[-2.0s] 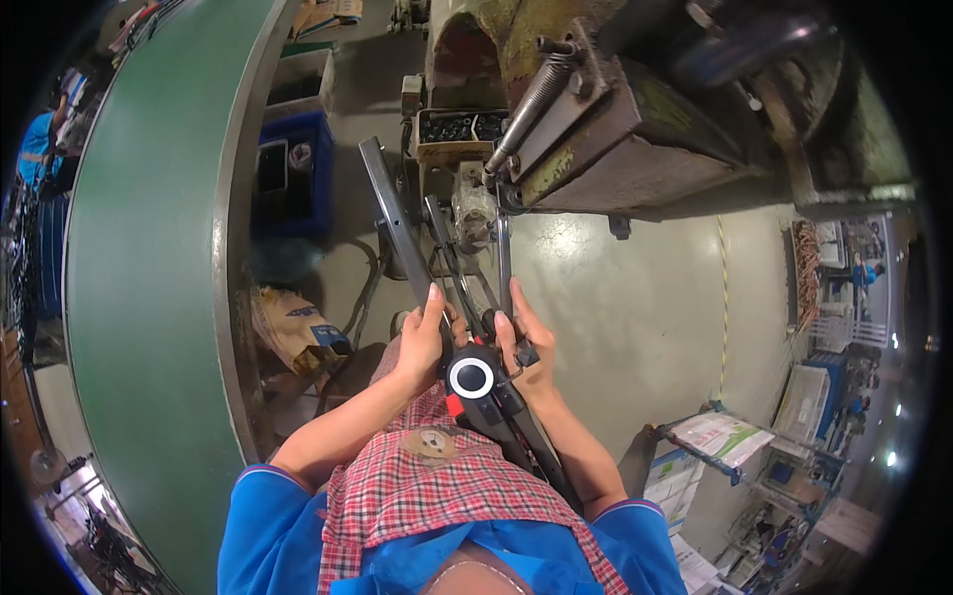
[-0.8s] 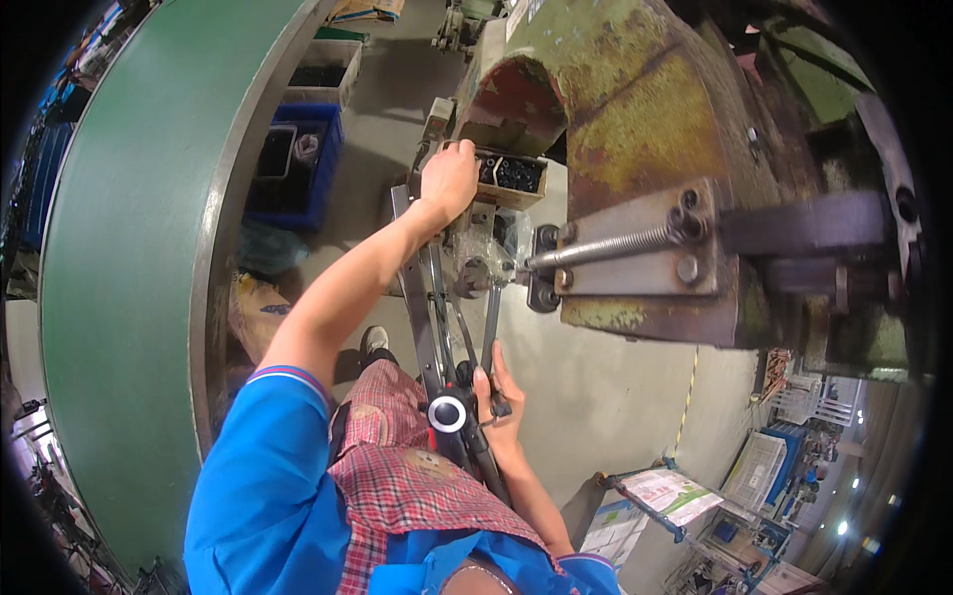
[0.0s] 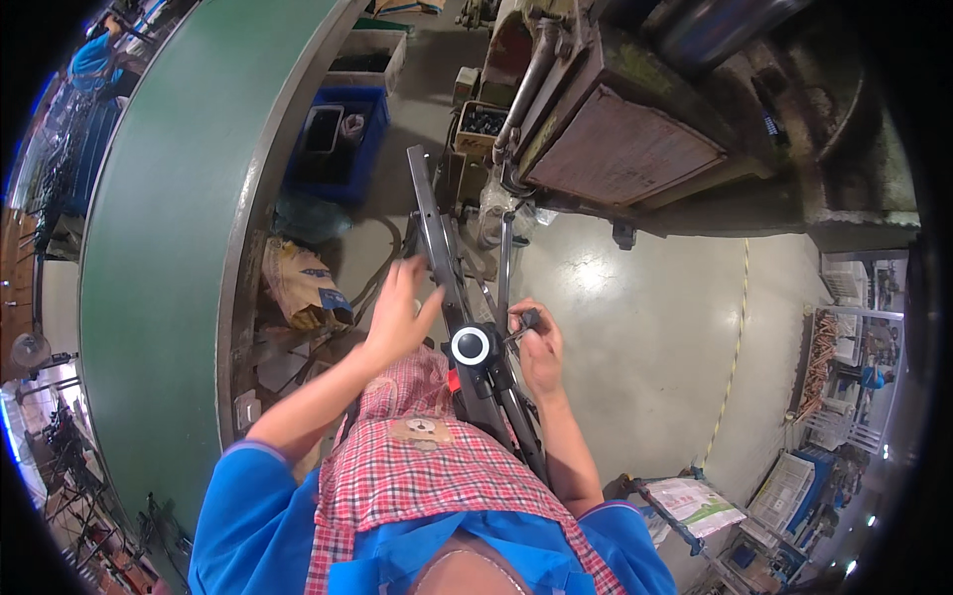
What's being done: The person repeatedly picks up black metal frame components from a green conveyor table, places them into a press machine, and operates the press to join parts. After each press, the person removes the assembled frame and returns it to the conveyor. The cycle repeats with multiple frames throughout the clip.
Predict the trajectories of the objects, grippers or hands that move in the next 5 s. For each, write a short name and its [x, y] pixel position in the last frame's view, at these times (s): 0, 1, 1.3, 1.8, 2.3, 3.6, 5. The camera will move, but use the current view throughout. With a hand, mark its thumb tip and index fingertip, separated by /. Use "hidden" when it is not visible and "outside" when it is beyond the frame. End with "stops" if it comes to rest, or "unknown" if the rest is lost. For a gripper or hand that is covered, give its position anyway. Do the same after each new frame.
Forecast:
black folding metal stroller frame: [476, 345] [482, 329] [487, 317] [474, 293] [472, 289] [542, 368] [563, 352]
left hand: [442, 294]/[424, 261] [495, 411]/[489, 397] [515, 424]/[502, 407] [532, 426]/[512, 409] [531, 427]/[506, 406] [455, 234]/[488, 183] [479, 234]/[517, 175]
right hand: [524, 330]/[514, 312] [533, 213]/[528, 222] [532, 205]/[530, 210] [548, 163]/[553, 159] [540, 133]/[543, 129] [563, 444]/[558, 415] [592, 435]/[594, 418]

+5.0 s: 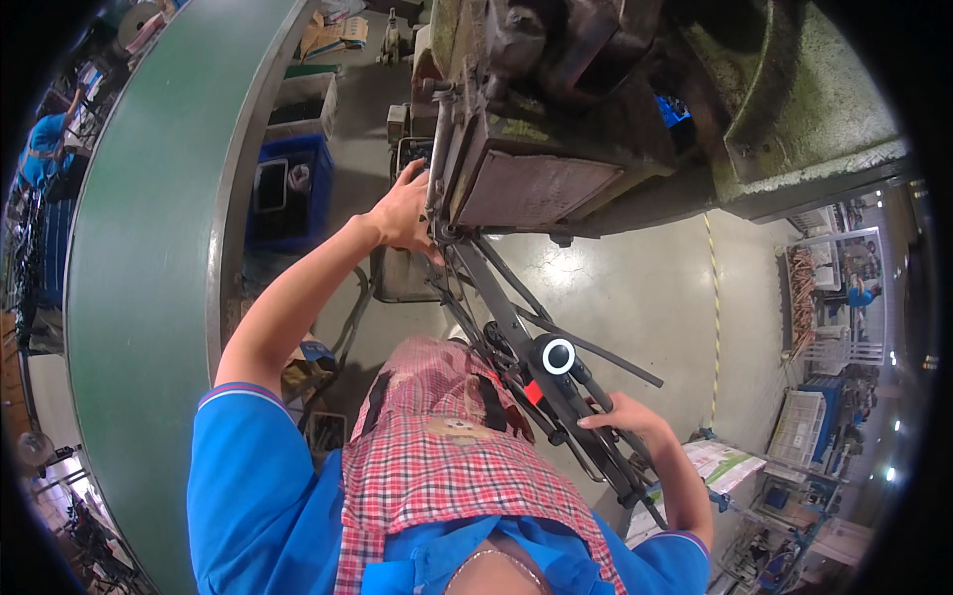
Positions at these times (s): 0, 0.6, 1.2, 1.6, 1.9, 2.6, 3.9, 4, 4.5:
black folding metal stroller frame: [533, 361] [537, 401] [433, 565] outside [241, 584] outside stops
left hand: [437, 267]/[462, 204] [461, 312]/[464, 314] [369, 557]/[366, 546] outside outside outside [401, 480]/[388, 477] [400, 478]/[388, 474] [400, 463]/[389, 460]
right hand: [584, 429]/[583, 413] [582, 472]/[582, 447] [522, 589]/[507, 556] outside outside [412, 465]/[400, 450] [425, 244]/[430, 237] [419, 248]/[424, 241] [406, 259]/[413, 251]

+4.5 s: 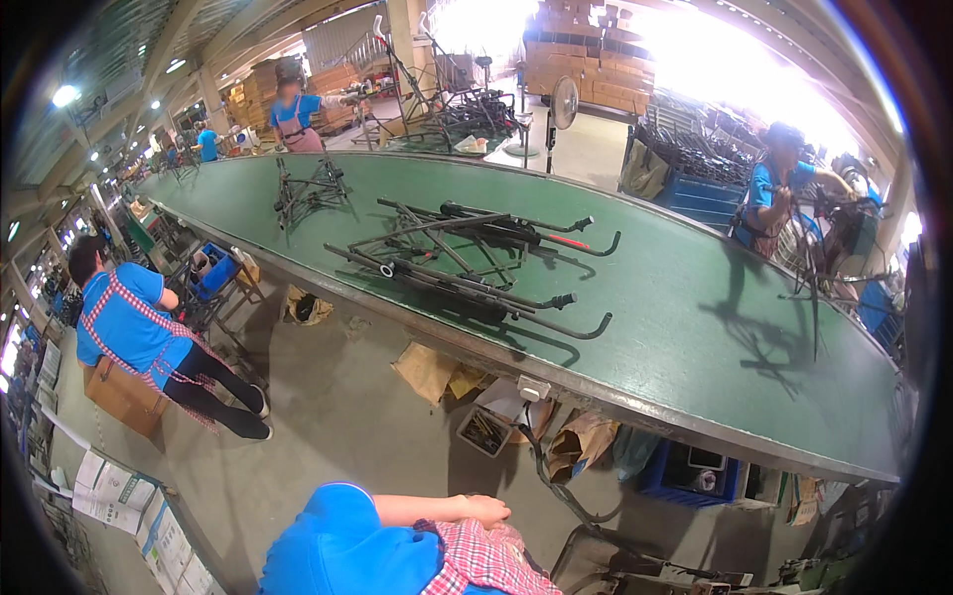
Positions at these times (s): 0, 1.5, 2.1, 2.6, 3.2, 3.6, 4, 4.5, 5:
black folding metal stroller frame: [812, 260] [812, 260] [812, 260] [812, 260] [812, 260] [760, 303] [778, 263] [728, 260] [713, 254]
left hand: [501, 529]/[502, 518] [385, 232]/[458, 213] [144, 318]/[154, 344] [513, 383]/[533, 364] [640, 410]/[647, 396] [690, 349]/[688, 345] [670, 340]/[662, 334] [561, 360]/[548, 359] [546, 362]/[540, 379]
right hand: [641, 578]/[642, 583] [586, 537]/[591, 540] [570, 525]/[571, 530] [562, 542]/[561, 548] [625, 498]/[620, 504] [633, 555]/[632, 557] [644, 514]/[640, 517] [675, 402]/[670, 393] [651, 372]/[642, 368]

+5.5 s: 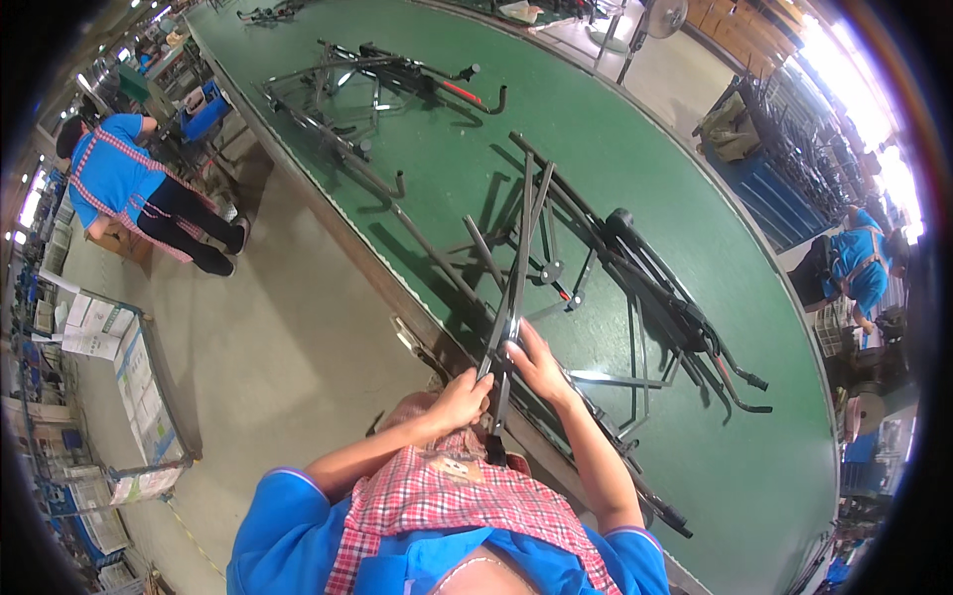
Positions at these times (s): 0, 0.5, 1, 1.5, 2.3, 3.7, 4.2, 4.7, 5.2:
black folding metal stroller frame: [573, 312] [570, 325] [600, 294] [674, 210] [158, 458] outside outside outside outside
left hand: [485, 372]/[479, 385] [561, 413]/[555, 419] [440, 296]/[448, 296] [475, 237]/[495, 253] [122, 275]/[121, 344] [350, 584]/[336, 568] [343, 576]/[328, 563] [347, 574]/[334, 561] outside
right hand: [507, 349]/[515, 323] [560, 285]/[565, 248] [484, 341]/[503, 272] [528, 218]/[554, 167] unknown

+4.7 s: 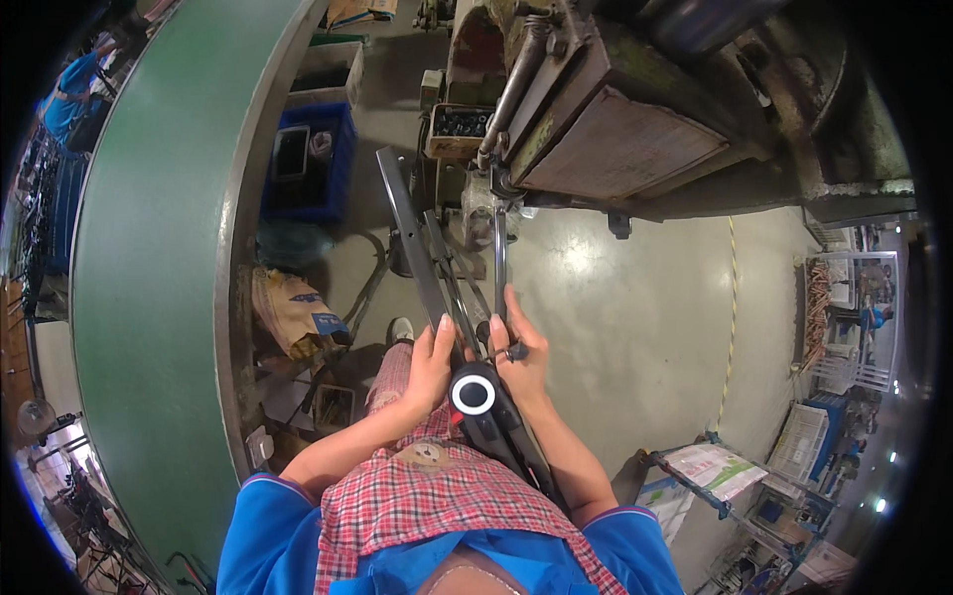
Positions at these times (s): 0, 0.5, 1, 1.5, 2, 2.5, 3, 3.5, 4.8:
black folding metal stroller frame: [474, 361] [465, 348] [461, 338] [469, 352] [471, 358] [485, 355] [503, 330] [505, 304] [509, 322]
left hand: [445, 318]/[456, 337] [426, 206]/[411, 187] [447, 123]/[443, 117] [501, 231]/[502, 206] [480, 409]/[489, 397] [498, 423]/[496, 396] [531, 435]/[518, 393] [542, 433]/[523, 399] [545, 426]/[531, 383]
right hand: [495, 321]/[511, 288] [501, 323]/[513, 292] [493, 323]/[519, 289] [495, 324]/[503, 327] [497, 330]/[506, 323] [523, 252]/[522, 240] [511, 207]/[508, 201] [507, 125]/[509, 118] [523, 204]/[516, 205]

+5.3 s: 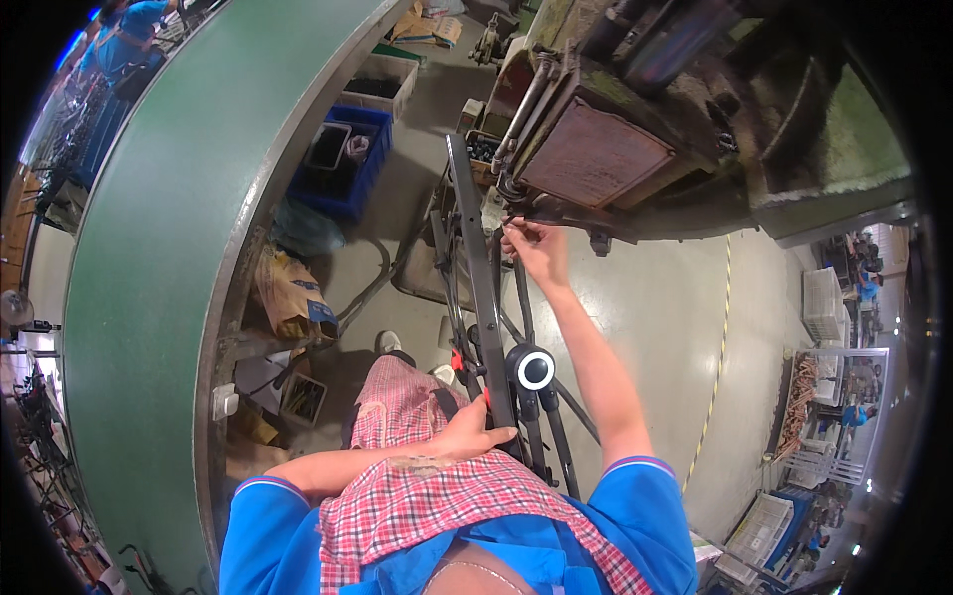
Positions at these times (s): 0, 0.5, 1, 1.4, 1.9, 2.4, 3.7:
black folding metal stroller frame: [499, 339] [505, 360] [517, 369] [535, 356] [539, 360] [542, 353] [243, 558]
left hand: [512, 431]/[503, 398] [507, 425]/[502, 400] [463, 238]/[505, 197] [475, 247]/[517, 208] [470, 248]/[502, 200] [474, 248]/[505, 200] [217, 559]/[221, 549]
right hand: [509, 227]/[505, 223] [540, 384]/[531, 378] [526, 462]/[528, 435] [548, 454]/[547, 443] [559, 448]/[557, 437] [566, 446]/[566, 433] [367, 589]/[364, 575]

